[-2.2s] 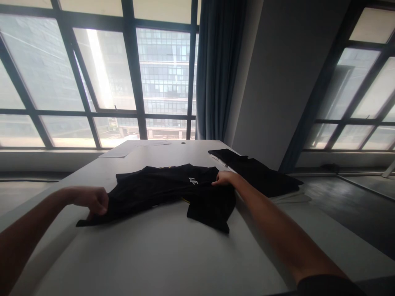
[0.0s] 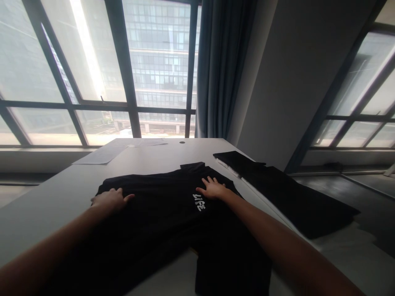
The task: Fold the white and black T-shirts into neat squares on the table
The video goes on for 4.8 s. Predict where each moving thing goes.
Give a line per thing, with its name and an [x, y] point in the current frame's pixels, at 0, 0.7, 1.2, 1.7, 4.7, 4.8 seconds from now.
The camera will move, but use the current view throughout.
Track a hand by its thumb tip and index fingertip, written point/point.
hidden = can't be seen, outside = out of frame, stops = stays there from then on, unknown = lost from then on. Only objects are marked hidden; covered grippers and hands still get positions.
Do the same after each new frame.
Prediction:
black T-shirt with white and yellow print: [165, 214] [169, 200] [167, 204] [165, 217] [166, 217] [165, 228]
left hand: [133, 191]/[123, 186] [136, 177]/[134, 173] [113, 225]/[114, 210] [88, 268]/[97, 247] unknown
right hand: [195, 188]/[202, 179] [204, 173]/[206, 170] [224, 213]/[220, 208] [244, 275]/[226, 245] [248, 218]/[251, 221] [250, 218]/[252, 219]

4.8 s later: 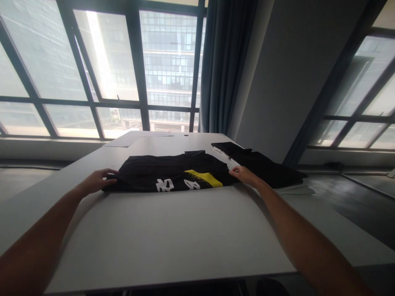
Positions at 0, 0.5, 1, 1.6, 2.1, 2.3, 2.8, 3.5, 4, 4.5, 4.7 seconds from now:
left hand: [120, 180]/[118, 175] [117, 186]/[116, 180] [122, 179]/[118, 177] [122, 171]/[121, 173] [138, 174]/[139, 171] [140, 181]/[140, 173] [140, 182]/[140, 173] [140, 182]/[140, 173] [141, 170]/[146, 160] [126, 163]/[134, 162] [126, 164]/[133, 164]
right hand: [229, 173]/[231, 175] [234, 184]/[235, 179] [229, 175]/[228, 171] [214, 160]/[213, 158] [200, 163]/[202, 161] [195, 172]/[197, 167] [196, 154]/[200, 154] [201, 146]/[199, 143] [217, 177]/[214, 174] [224, 168]/[219, 167] [223, 177]/[221, 175]

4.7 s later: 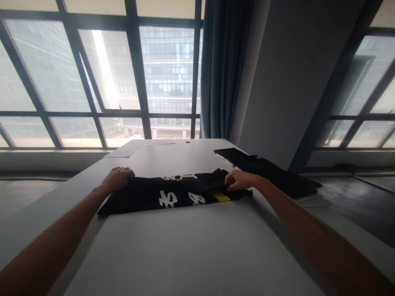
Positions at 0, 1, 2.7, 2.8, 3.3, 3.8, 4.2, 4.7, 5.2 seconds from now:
black T-shirt with white and yellow print: [176, 193] [172, 193] [175, 188] [175, 188] [176, 192] [170, 190] [166, 186] [168, 189] [178, 189]
left hand: [125, 179]/[133, 178] [126, 181]/[123, 182] [116, 201]/[113, 197] [114, 202]/[112, 198] [124, 190]/[123, 186] [136, 203]/[135, 191] [139, 194]/[141, 195] [146, 201]/[149, 197] [154, 203]/[159, 202]
right hand: [229, 190]/[226, 188] [215, 168]/[215, 167] [236, 187]/[233, 185] [238, 186]/[235, 184] [231, 181]/[234, 179] [200, 180]/[207, 176] [195, 167]/[198, 162] unknown

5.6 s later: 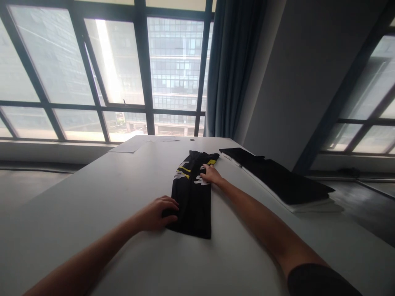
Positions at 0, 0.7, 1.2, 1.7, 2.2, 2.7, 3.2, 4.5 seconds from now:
black T-shirt with white and yellow print: [193, 190] [212, 195] [211, 191] [213, 194] [212, 192] [212, 194] stops
left hand: [177, 220]/[181, 213] [204, 229]/[209, 226] [200, 214]/[194, 213] [204, 195]/[194, 182] [193, 200]/[194, 185] [200, 215]/[195, 196] [205, 220]/[205, 201] [193, 191]/[193, 193]
right hand: [201, 175]/[204, 165] [235, 207]/[223, 188] [232, 217]/[225, 214] [223, 188]/[225, 191] [227, 192]/[224, 179] [228, 198]/[224, 192] [224, 196]/[221, 186] [229, 192]/[224, 192]

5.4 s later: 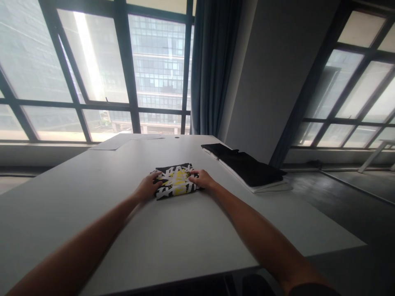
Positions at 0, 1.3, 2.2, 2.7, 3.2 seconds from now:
left hand: [164, 182]/[163, 173] [159, 173]/[156, 169] [158, 168]/[158, 170] [158, 171]/[160, 167] [164, 164]/[160, 170]
right hand: [189, 179]/[189, 173] [179, 183]/[178, 178] stops

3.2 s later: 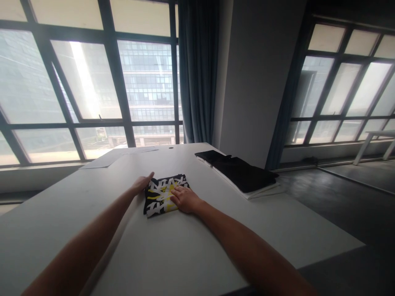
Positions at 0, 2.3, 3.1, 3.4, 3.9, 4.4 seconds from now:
black T-shirt with white and yellow print: [166, 195] [165, 196] [196, 152] [211, 149] [215, 155] [215, 155]
left hand: [156, 178]/[152, 185] [138, 192]/[138, 189] [150, 184]/[151, 182] [151, 184]/[152, 182] [150, 184]/[151, 182] [157, 181]/[154, 175]
right hand: [170, 197]/[170, 191] [171, 182]/[176, 186] [197, 140]/[198, 138] [214, 134]/[217, 130] [198, 163]/[201, 159] [174, 178]/[177, 172]

